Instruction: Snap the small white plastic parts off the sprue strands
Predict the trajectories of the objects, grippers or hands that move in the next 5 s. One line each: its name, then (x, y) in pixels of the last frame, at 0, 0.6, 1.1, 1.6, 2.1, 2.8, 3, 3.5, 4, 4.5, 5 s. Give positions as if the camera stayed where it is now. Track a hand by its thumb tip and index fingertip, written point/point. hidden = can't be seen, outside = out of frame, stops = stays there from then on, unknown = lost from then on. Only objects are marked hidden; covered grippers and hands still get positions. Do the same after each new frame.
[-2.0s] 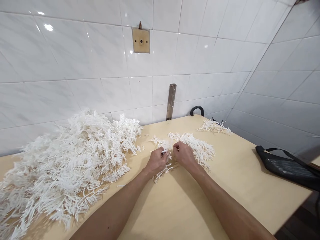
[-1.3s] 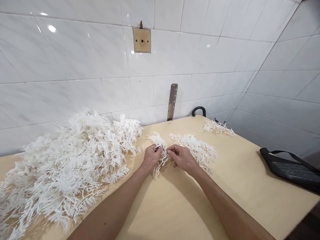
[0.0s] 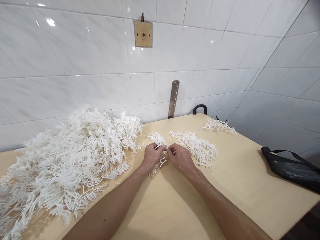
left hand: (166, 146)/(164, 149) (166, 147)/(165, 152) (168, 151)/(165, 154) (167, 152)/(166, 154) (167, 153)/(165, 157) (165, 151)/(165, 154) (167, 150)/(165, 153) (168, 149)/(167, 153) (168, 150)/(166, 155) (167, 152)/(164, 155) (164, 146)/(164, 151)
right hand: (169, 149)/(169, 152) (168, 150)/(168, 148) (169, 149)/(169, 153) (171, 150)/(170, 151) (173, 152)/(173, 154) (173, 147)/(172, 149) (181, 143)/(179, 145) (170, 149)/(170, 153) (172, 152)/(171, 154) (172, 150)/(171, 151) (183, 141)/(183, 140)

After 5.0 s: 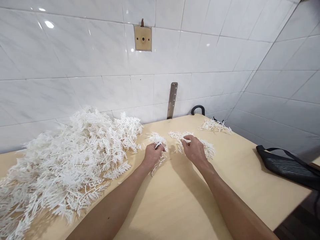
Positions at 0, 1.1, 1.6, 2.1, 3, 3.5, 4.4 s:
right hand: (183, 141)/(183, 140) (169, 149)/(169, 151) (171, 153)/(169, 155) (168, 150)/(167, 151) (179, 141)/(177, 144) (170, 149)/(170, 152) (169, 150)/(168, 152)

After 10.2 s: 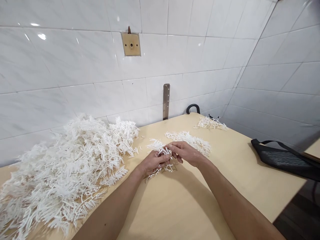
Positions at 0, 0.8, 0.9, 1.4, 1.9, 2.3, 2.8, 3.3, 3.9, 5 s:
left hand: (172, 156)/(169, 161) (171, 150)/(166, 157) (170, 151)/(164, 157) (167, 152)/(161, 158) (163, 155)/(168, 153) (163, 154)/(168, 152) (166, 150)/(166, 150) (166, 150)/(164, 155) (166, 147)/(163, 151) (170, 150)/(164, 157)
right hand: (168, 146)/(167, 153) (171, 155)/(173, 159) (171, 157)/(172, 159) (171, 141)/(171, 146) (169, 150)/(173, 155) (171, 154)/(173, 153) (171, 149)/(174, 152) (170, 148)/(168, 148) (168, 151)/(168, 150) (174, 153)/(168, 147)

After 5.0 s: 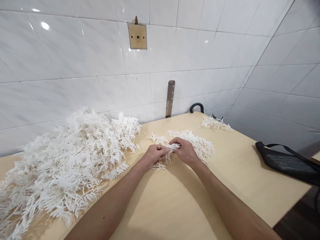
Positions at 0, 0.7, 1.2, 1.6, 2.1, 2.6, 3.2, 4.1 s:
white plastic sprue strand: (166, 154) (165, 154) (166, 151) (165, 157) (165, 159) (166, 161) (166, 160) (166, 158)
left hand: (172, 148)/(165, 154) (170, 148)/(166, 152) (168, 150)/(167, 148) (170, 151)/(171, 149) (172, 152)/(170, 154) (173, 155)/(170, 158) (171, 154)/(169, 155) (169, 151)/(168, 154)
right hand: (176, 150)/(170, 145) (175, 142)/(174, 144) (175, 145)/(174, 148) (173, 147)/(174, 150) (172, 147)/(173, 151) (176, 152)/(175, 154) (173, 148)/(172, 149) (181, 143)/(177, 141)

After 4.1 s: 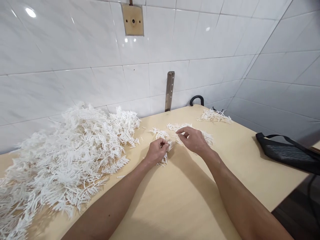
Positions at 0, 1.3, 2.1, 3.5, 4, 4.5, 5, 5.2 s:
right hand: (181, 136)/(177, 135) (173, 143)/(172, 146) (179, 135)/(177, 135) (170, 143)/(168, 145) (172, 143)/(172, 146) (173, 141)/(172, 143) (172, 139)/(170, 139) (170, 144)/(169, 144)

